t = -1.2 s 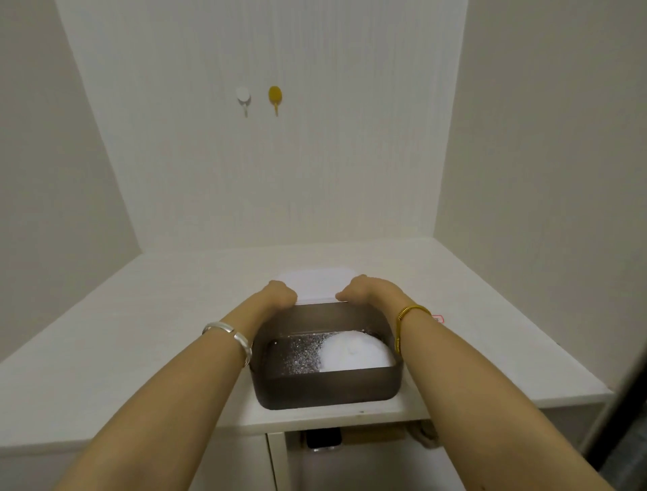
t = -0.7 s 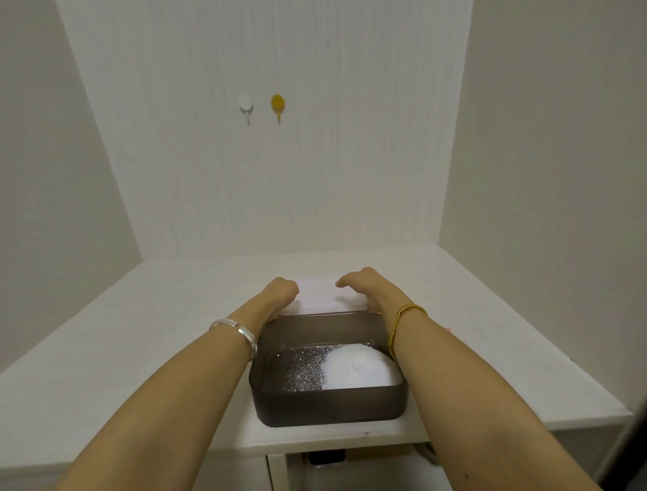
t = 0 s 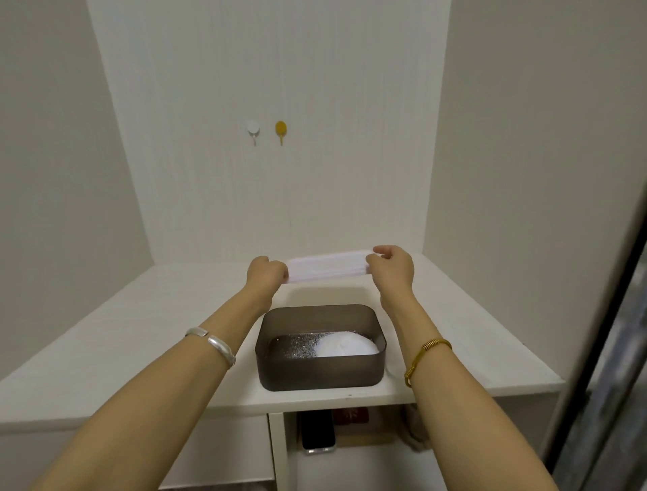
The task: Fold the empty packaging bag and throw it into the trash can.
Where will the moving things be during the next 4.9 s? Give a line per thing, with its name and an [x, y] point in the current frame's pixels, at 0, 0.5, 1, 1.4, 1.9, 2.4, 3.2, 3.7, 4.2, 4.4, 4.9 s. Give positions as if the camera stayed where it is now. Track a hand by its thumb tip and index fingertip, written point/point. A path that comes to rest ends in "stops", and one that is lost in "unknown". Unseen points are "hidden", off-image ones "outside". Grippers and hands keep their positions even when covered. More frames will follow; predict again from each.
white rectangular lid: [327, 266] [330, 261] [324, 309] [319, 328] [316, 329] [316, 297] [327, 285] stops
dark translucent box of white granules: [320, 349] [320, 349] [320, 349] [320, 349] [320, 365] [317, 329] [352, 329] stops
clear plastic packaging bag with red label: hidden hidden [446, 351] [446, 351] [446, 351] [446, 351] [428, 352] [431, 295] [417, 253] [403, 265] [389, 292]
left hand: [279, 278]/[272, 271] [266, 230]/[288, 245] [261, 267]/[265, 268] [269, 300]/[263, 286] [272, 317]/[260, 293] [265, 286]/[247, 283] [382, 353]/[425, 324] [397, 278]/[416, 284] [384, 246]/[389, 239] [374, 271]/[381, 272] [367, 288]/[376, 282]
right hand: [375, 262]/[376, 248] [396, 279]/[388, 276] [369, 295]/[375, 279] [358, 326]/[360, 297] [351, 321]/[354, 307] [345, 292]/[359, 300] [462, 339]/[441, 333] [487, 262]/[471, 273] [441, 278]/[444, 275] [433, 274]/[426, 281] [421, 284]/[420, 293]

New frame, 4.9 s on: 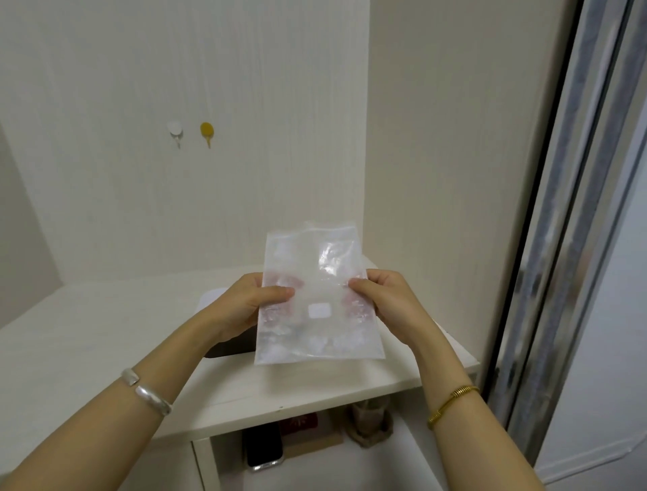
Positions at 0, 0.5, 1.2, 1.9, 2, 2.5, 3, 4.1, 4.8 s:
clear plastic packaging bag with red label: [316, 296] [313, 275] [305, 309] [309, 301] [310, 304] [317, 311] [325, 328] outside outside
left hand: [294, 294]/[304, 286] [273, 296]/[286, 291] [265, 275]/[286, 286] [277, 312]/[292, 308] [277, 312]/[294, 309] [275, 316]/[287, 313] [268, 342]/[286, 352] [568, 490]/outside outside
right hand: [347, 285]/[345, 294] [348, 305]/[337, 296] [330, 312]/[324, 304] [341, 313]/[335, 309] [340, 315]/[334, 313] [357, 305]/[339, 304] [354, 334]/[349, 327] outside outside

